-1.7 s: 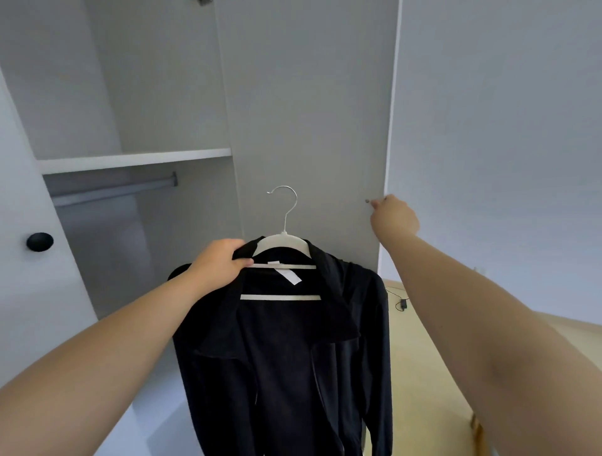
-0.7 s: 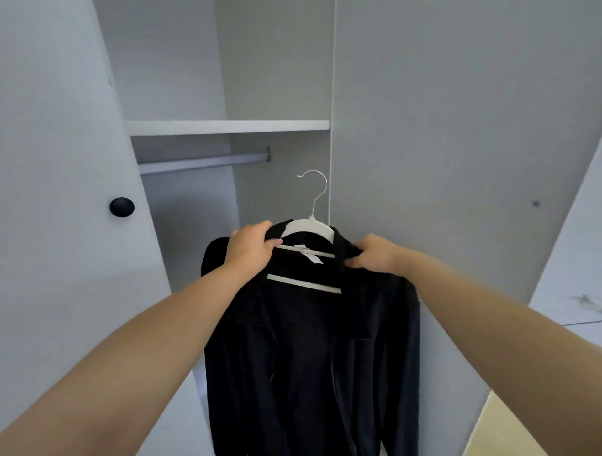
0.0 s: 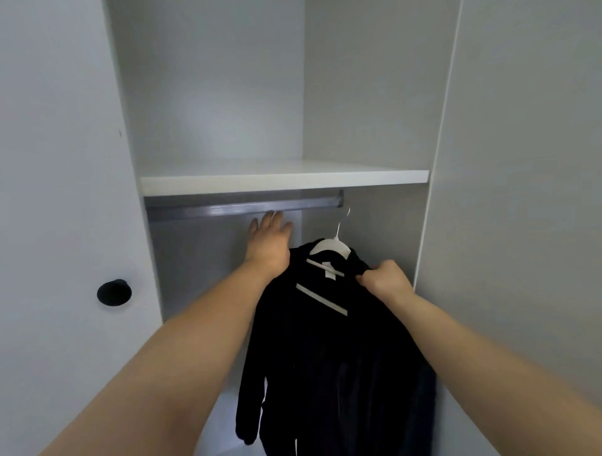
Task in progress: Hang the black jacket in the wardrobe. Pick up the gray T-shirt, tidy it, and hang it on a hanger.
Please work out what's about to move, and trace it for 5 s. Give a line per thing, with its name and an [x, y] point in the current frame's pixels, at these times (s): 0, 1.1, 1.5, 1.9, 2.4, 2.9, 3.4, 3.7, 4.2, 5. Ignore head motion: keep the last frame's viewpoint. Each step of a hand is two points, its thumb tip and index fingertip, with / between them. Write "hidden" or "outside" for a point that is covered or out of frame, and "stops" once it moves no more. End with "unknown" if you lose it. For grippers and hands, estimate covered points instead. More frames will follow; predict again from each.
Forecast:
black jacket on white hanger: [337, 353] [330, 308] [326, 308] [323, 308] [317, 319] [284, 362] [284, 362] [284, 362] hidden hidden
left hand: [284, 244]/[288, 219] [264, 206]/[263, 201] [264, 206]/[263, 200] [272, 208]/[265, 196] [305, 247]/[311, 219] [363, 314]/[372, 277] [494, 436]/[519, 381] outside unknown
right hand: [359, 278]/[365, 287] [352, 243]/[356, 244] [358, 254]/[355, 251] [348, 273]/[359, 266] [358, 271]/[368, 269] [417, 330]/[418, 303] outside/[601, 448] outside unknown

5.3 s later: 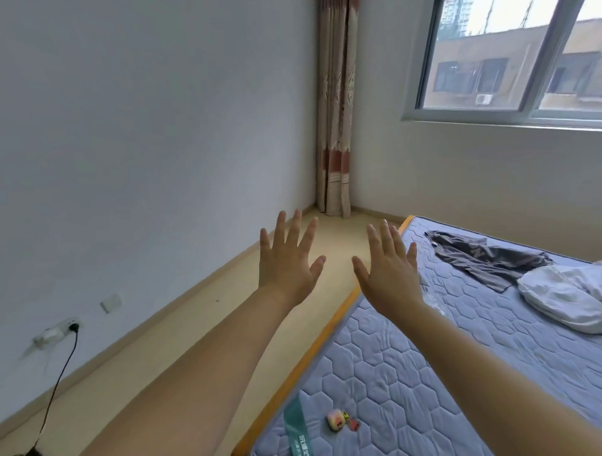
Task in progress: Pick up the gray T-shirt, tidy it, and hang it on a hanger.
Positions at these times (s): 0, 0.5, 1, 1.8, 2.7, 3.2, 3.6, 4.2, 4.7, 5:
gray printed T-shirt: [484, 259] [484, 259] [484, 259] [484, 259] [484, 259] [484, 259] [466, 243] [455, 251] [453, 238] [440, 215]
left hand: [323, 252]/[312, 214] [234, 232]/[227, 205] [258, 187]/[257, 168] [344, 163]/[350, 152] [425, 220]/[435, 216] [434, 245]/[445, 247] [427, 234]/[427, 232] [433, 237]/[443, 238] [434, 228]/[438, 230] [431, 200]/[446, 194]
right hand: [355, 255]/[371, 223] [259, 223]/[275, 205] [270, 185]/[284, 177] [351, 163]/[361, 158] [426, 225]/[437, 227] [438, 258]/[451, 259] [439, 244]/[438, 243] [437, 244]/[451, 260] [434, 234]/[438, 235] [442, 201]/[445, 202]

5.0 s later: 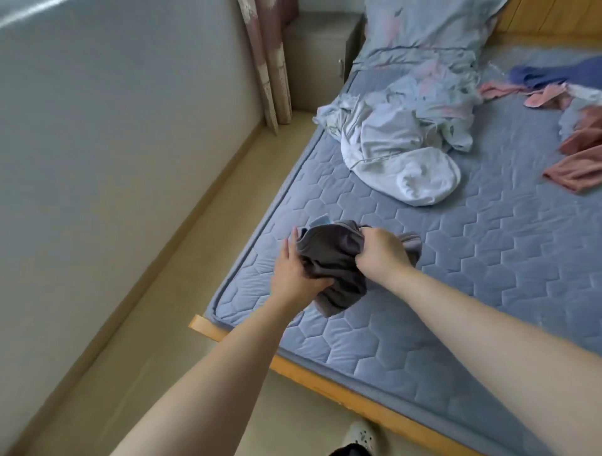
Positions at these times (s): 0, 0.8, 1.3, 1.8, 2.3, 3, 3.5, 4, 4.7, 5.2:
gray printed T-shirt: [339, 263] outside outside outside outside outside outside outside outside outside

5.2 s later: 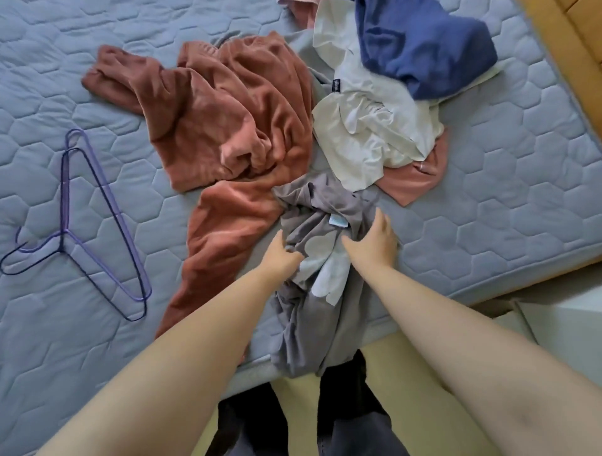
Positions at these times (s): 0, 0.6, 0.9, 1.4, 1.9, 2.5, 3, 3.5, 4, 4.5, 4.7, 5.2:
gray printed T-shirt: [323, 268] [367, 265] [365, 258] [362, 229] [363, 209] [372, 212] [373, 213] [382, 234] [387, 251] [385, 262] [386, 261] [371, 273]
left hand: [299, 256]/[281, 230] [294, 263]/[288, 261] [301, 229]/[281, 194] [267, 157]/[272, 160] [290, 225]/[274, 213] [260, 226]/[248, 220] [366, 304]/[366, 307] [319, 349]/[320, 351] [345, 402]/[353, 406] [335, 384]/[325, 368] [351, 369]/[358, 359] [299, 425]/[288, 410]
right hand: [343, 234]/[380, 208] [374, 224]/[365, 220] [383, 224]/[390, 204] [409, 124]/[417, 133] [405, 195]/[426, 184] [444, 226]/[454, 235] [418, 319]/[424, 307] [494, 319]/[494, 324] [370, 407]/[359, 356] [389, 371]/[377, 377] [388, 367]/[384, 375] [373, 424]/[365, 423]

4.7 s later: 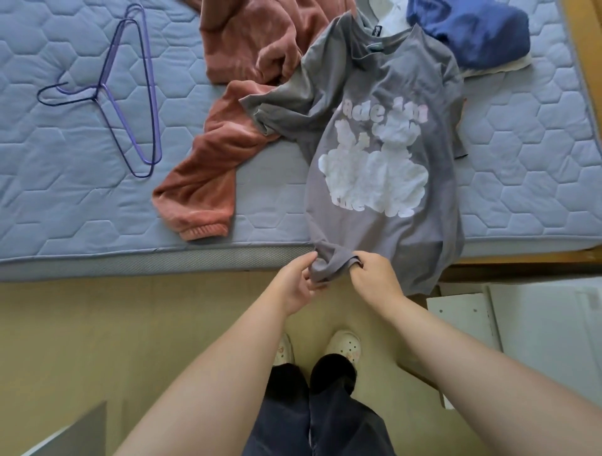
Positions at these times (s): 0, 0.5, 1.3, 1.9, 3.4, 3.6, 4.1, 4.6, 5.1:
gray printed T-shirt: [376, 160] [361, 171] [356, 169] [340, 173] [360, 189] [358, 191] [347, 188] [357, 186] [382, 172]
left hand: [318, 256]/[326, 254] [256, 291]/[250, 282] [301, 266]/[302, 248] [387, 238]/[387, 225] [281, 165]/[276, 169] [331, 149]/[331, 149] [401, 161]/[408, 133] [369, 150]/[370, 131] [268, 117]/[263, 117]
right hand: [351, 258]/[345, 267] [322, 311]/[315, 304] [349, 277]/[350, 267] [436, 231]/[445, 239] [424, 182]/[431, 179] [435, 161]/[443, 165] [522, 127]/[523, 129] [475, 142]/[489, 123] [328, 109]/[322, 81]

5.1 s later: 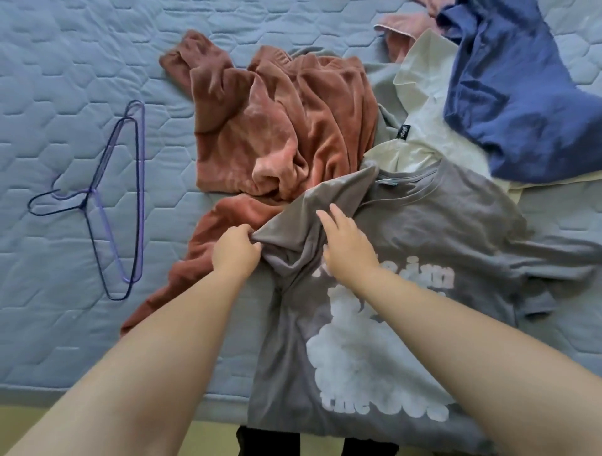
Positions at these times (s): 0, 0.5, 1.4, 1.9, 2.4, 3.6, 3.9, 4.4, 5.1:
gray printed T-shirt: [400, 301] [381, 303] [376, 292] [349, 256] [349, 256] [349, 256] [349, 256] [349, 256] [372, 297]
dark purple wire hanger: [108, 205] [108, 205] [108, 205] [108, 205] [112, 201] [185, 130] [329, 152] [450, 186] [442, 179]
left hand: [257, 242]/[252, 240] [202, 270]/[225, 242] [189, 265]/[188, 247] [106, 286]/[103, 272] [110, 266]/[102, 257] [132, 233]/[137, 241] [233, 248]/[232, 258] [337, 232]/[343, 222] [347, 170]/[339, 170]
right hand: [328, 241]/[323, 206] [255, 220]/[246, 193] [235, 188]/[239, 168] [161, 266]/[161, 241] [150, 260]/[166, 238] [140, 156]/[212, 169] [256, 178]/[273, 197] [435, 231]/[432, 219] [478, 249]/[486, 215]

